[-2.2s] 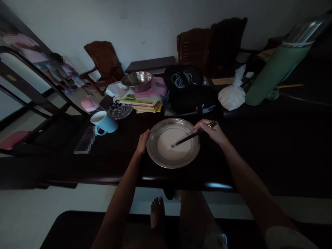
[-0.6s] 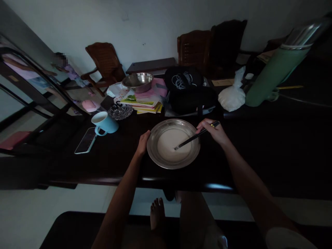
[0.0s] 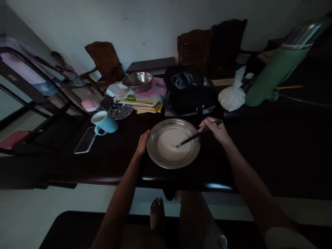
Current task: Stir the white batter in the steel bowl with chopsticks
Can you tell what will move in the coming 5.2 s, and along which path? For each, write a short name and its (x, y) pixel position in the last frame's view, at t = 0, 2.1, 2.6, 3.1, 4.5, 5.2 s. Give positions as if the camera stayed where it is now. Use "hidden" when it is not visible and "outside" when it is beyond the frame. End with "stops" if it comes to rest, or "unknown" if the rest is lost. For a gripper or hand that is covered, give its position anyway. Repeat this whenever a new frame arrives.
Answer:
pair of black chopsticks: (200, 134) (197, 135) (195, 131) (195, 135) (192, 134) (193, 132)

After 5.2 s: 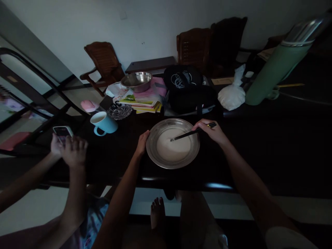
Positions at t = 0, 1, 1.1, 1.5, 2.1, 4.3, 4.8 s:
pair of black chopsticks: (193, 132) (193, 132) (198, 132) (200, 135) (196, 130) (199, 132) (194, 135)

